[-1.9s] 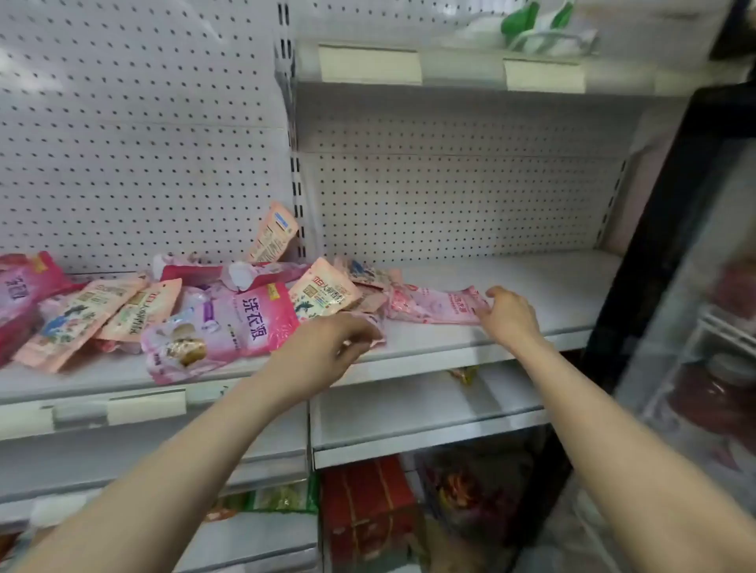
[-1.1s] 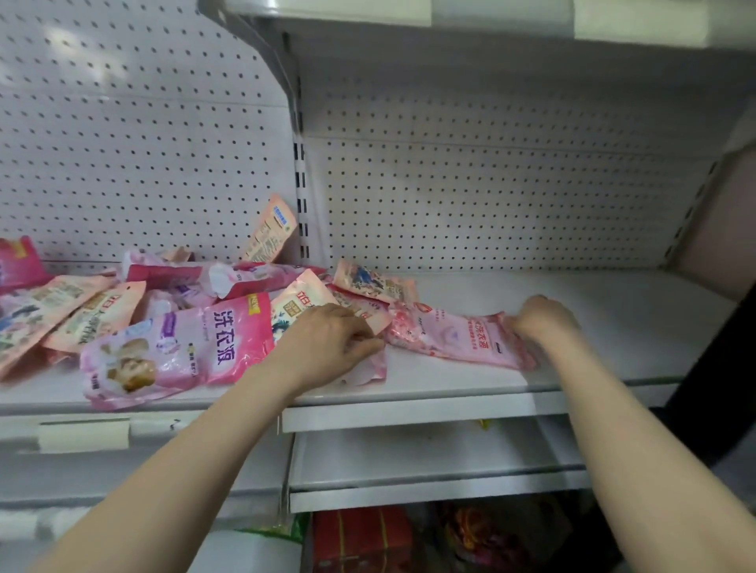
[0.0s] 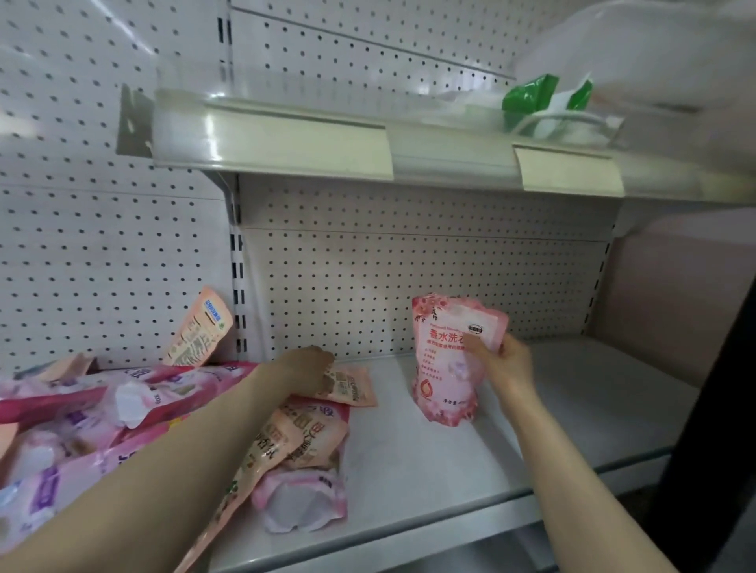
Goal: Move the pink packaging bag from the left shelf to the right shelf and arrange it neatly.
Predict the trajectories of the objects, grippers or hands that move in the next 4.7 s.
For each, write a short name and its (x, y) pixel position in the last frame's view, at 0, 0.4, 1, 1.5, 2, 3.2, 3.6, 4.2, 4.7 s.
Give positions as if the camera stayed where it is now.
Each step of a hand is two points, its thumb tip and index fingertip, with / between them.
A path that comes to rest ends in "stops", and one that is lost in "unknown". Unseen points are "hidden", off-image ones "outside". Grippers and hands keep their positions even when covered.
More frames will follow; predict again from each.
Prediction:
light pink floral detergent pouch: (454, 358) (455, 358) (461, 331) stops
peach illustrated detergent pouch: (343, 385) (337, 384) (387, 379) (426, 391) (399, 362) stops
peach illustrated detergent pouch: (254, 467) (254, 467) (254, 467) (225, 477) (272, 428) (403, 409) (418, 403) stops
peach illustrated detergent pouch: (312, 435) (312, 435) (312, 435) (312, 435) hidden (307, 430) (261, 384) (192, 409) (172, 401)
hot pink baby-picture detergent pouch: (304, 479) (304, 479) (304, 479) (304, 479) (304, 479) (304, 479) (304, 479) (292, 452) (315, 373)
left hand: (333, 380)/(332, 356) (332, 371)/(320, 362) (313, 396)/(307, 359) (250, 414)/(246, 370) (290, 347)/(284, 338) (289, 418)/(296, 392) (246, 373)/(233, 367) (178, 390)/(169, 372) (167, 391)/(155, 381)
right hand: (466, 339)/(471, 334) (499, 351)/(507, 341) (413, 352)/(413, 347) (447, 368)/(457, 355) (320, 392)/(323, 386) (437, 369)/(426, 343) (332, 424)/(346, 432) (297, 407)/(306, 403) (333, 349)/(349, 338)

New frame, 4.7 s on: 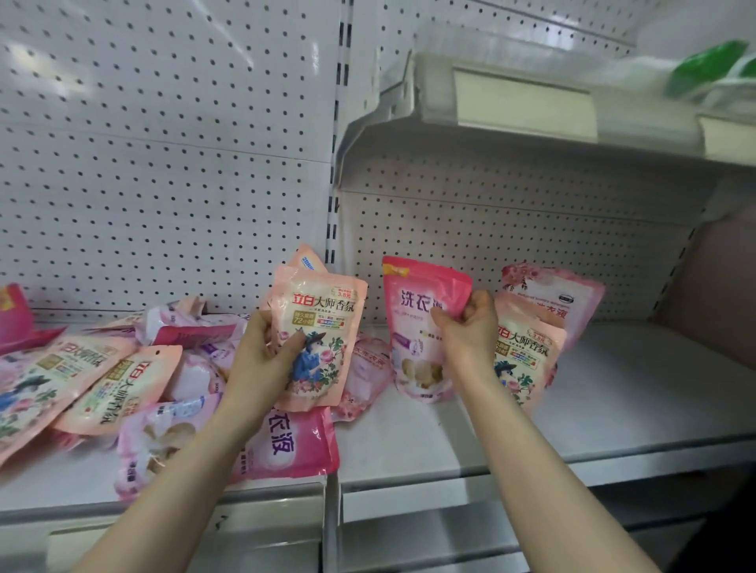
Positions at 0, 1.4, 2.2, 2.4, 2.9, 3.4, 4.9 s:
peach illustrated detergent pouch: (314, 338) (429, 368) (408, 386) stops
hot pink baby-picture detergent pouch: (423, 327) (415, 292) stops
hot pink baby-picture detergent pouch: (242, 445) (242, 445) (201, 409) (184, 391) (276, 377) (388, 381) (318, 317)
light pink floral detergent pouch: (365, 378) (365, 378) (365, 378) (365, 378) (365, 378) (324, 390) (209, 432)
left hand: (299, 331)/(290, 321) (341, 385)/(342, 342) (224, 355)/(224, 353) (198, 337)/(193, 333) (267, 333)/(273, 322) (316, 391)/(334, 390) (268, 409)/(280, 398)
right hand: (434, 308)/(450, 300) (451, 334)/(458, 329) (344, 388)/(346, 402) (301, 344)/(294, 370) (337, 318)/(337, 319) (436, 323)/(441, 319) (361, 355)/(352, 332)

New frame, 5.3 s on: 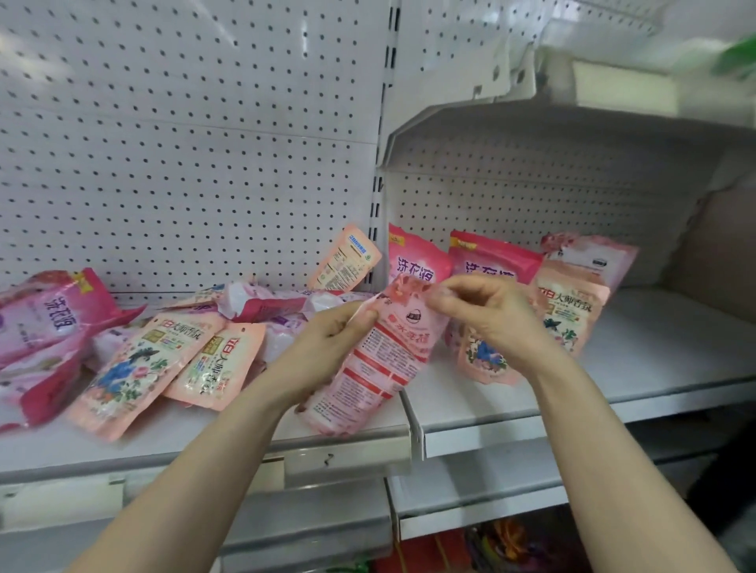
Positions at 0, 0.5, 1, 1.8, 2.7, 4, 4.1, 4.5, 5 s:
light pink floral detergent pouch: (376, 357) (469, 323) (477, 310) (467, 283) stops
hot pink baby-picture detergent pouch: (334, 304) (352, 307) (350, 299) (330, 326) (411, 329) (432, 326) stops
hot pink baby-picture detergent pouch: (288, 341) (288, 341) (288, 341) (288, 341) (288, 341) (298, 347) (300, 347) (272, 273) (262, 248)
hot pink baby-picture detergent pouch: (260, 302) (260, 302) (260, 302) (260, 302) (288, 303) (258, 316) (263, 316) (231, 283) (201, 282)
left hand: (379, 313)/(396, 328) (338, 322)/(343, 293) (323, 287)/(328, 286) (306, 308)/(292, 272) (259, 317)/(265, 286) (251, 312)/(244, 294) (257, 311)/(247, 300) (184, 241)/(194, 248) (152, 236)/(158, 232)
right hand: (433, 302)/(424, 293) (463, 262)/(469, 266) (418, 289)/(410, 270) (339, 296)/(342, 266) (417, 265)/(416, 254) (300, 301)/(326, 315) (300, 299)/(326, 315) (290, 224)/(298, 234) (278, 214)/(289, 209)

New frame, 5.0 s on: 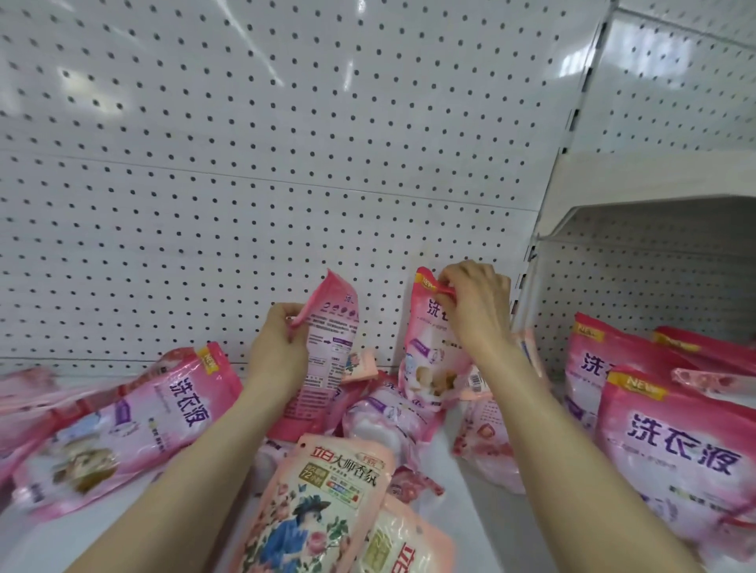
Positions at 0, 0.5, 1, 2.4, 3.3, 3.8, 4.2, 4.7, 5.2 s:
hot pink baby-picture detergent pouch: (319, 354) (331, 358) (375, 340) (663, 519) (540, 450) (462, 372) (476, 376) (462, 392) (431, 415)
light pink floral detergent pouch: (490, 439) (490, 439) (490, 439) (477, 452) (401, 339) (357, 340) (375, 323) (390, 345) (356, 343)
peach illustrated detergent pouch: (502, 369) (502, 369) (502, 369) (502, 369) (502, 369) (502, 369) (502, 369) (502, 369) (489, 388)
left hand: (304, 318)/(309, 312) (314, 322)/(323, 318) (350, 298)/(364, 293) (473, 434)/(491, 439) (409, 330)/(402, 321) (362, 301)/(357, 297) (357, 268)/(375, 279) (399, 271)/(412, 299) (351, 275)/(369, 297)
right hand: (433, 291)/(443, 283) (424, 283)/(424, 278) (421, 270)/(422, 278) (680, 396)/(692, 397) (559, 353)/(570, 370) (481, 312)/(487, 321) (519, 316)/(493, 310) (477, 331)/(436, 334) (502, 394)/(487, 393)

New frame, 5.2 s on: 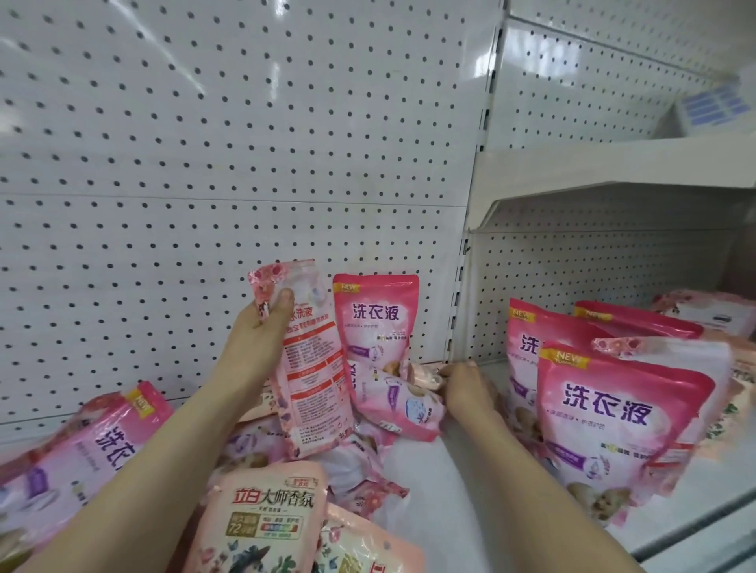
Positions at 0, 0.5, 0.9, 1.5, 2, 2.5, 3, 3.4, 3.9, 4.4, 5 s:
hot pink baby-picture detergent pouch: (396, 402) (396, 402) (396, 402) (396, 402) (396, 402) (396, 402) (374, 406) (402, 379) (428, 380) (428, 358) (428, 358)
light pink floral detergent pouch: (305, 358) (305, 355) (300, 358) (304, 359) (340, 322) (429, 320) (502, 328) (502, 352) (503, 357) (507, 360) (514, 364)
peach illustrated detergent pouch: (443, 380) (378, 395) (406, 408) (429, 476) (475, 488) (493, 482) stops
peach illustrated detergent pouch: (260, 526) (260, 526) (260, 526) (260, 526) (260, 526) (260, 526) (260, 526) (260, 526) (260, 526) (260, 526) outside
peach illustrated detergent pouch: (369, 546) (369, 546) (369, 546) (369, 546) (369, 546) (369, 546) (369, 546) (369, 546) (369, 546) (369, 546) outside
left hand: (288, 290)/(310, 310) (289, 285)/(305, 296) (280, 292)/(297, 301) (288, 293)/(309, 307) (316, 243)/(337, 266) (411, 252)/(407, 233) (329, 383)/(319, 346) (380, 335)/(386, 312) (437, 301)/(437, 285) (383, 353)/(389, 337) (265, 572)/(232, 488)
right hand: (455, 384)/(442, 385) (376, 370)/(374, 386) (430, 404)/(457, 362) (427, 399)/(434, 395) (425, 390)/(433, 364) (450, 268)/(470, 258) (509, 272)/(527, 275) (514, 325)/(537, 333) (520, 317)/(524, 323) (470, 351)/(462, 352) (311, 540)/(292, 485)

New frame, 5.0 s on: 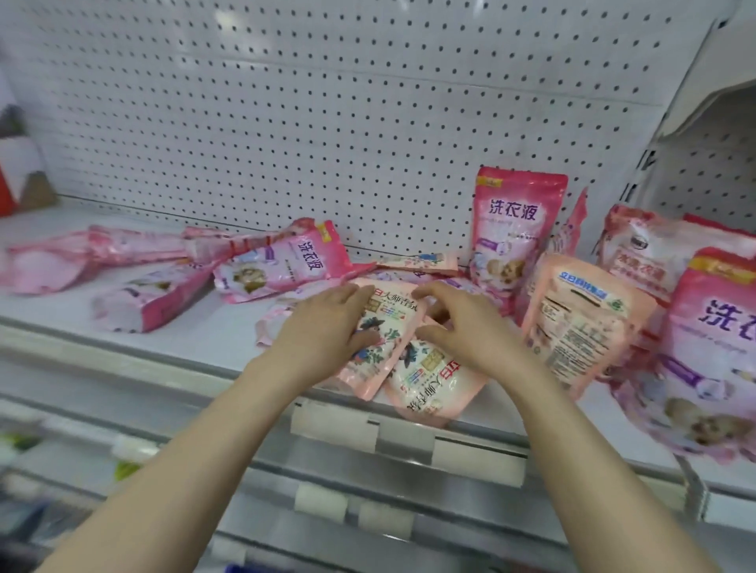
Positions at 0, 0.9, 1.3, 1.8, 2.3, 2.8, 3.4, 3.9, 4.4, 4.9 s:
peach illustrated detergent pouch: (378, 331) (342, 299) (346, 298) (358, 300) (396, 305) (507, 322) (454, 320) (432, 314) (438, 316) (438, 316)
peach illustrated detergent pouch: (435, 376) (457, 348) (472, 334) (532, 344) (546, 346) stops
light pink floral detergent pouch: hidden (285, 310) (285, 310) (285, 310) (346, 321) (384, 328) (278, 333) (213, 284) (89, 197) (92, 203)
left hand: (381, 333)/(372, 282) (364, 286)/(355, 271) (365, 289)/(361, 265) (367, 297)/(366, 275) (408, 280)/(408, 256) (423, 359)/(456, 320) (368, 402)/(381, 345) (335, 294)/(351, 289) (215, 202)/(229, 195) (272, 309)/(291, 273)
right hand: (414, 331)/(410, 295) (472, 330)/(475, 305) (505, 344)/(523, 321) (538, 295)/(537, 279) (444, 254)/(450, 267) (556, 260)/(549, 258) (496, 275)/(500, 257) (431, 279)/(429, 264) (356, 239)/(348, 254) (368, 173)/(379, 166)

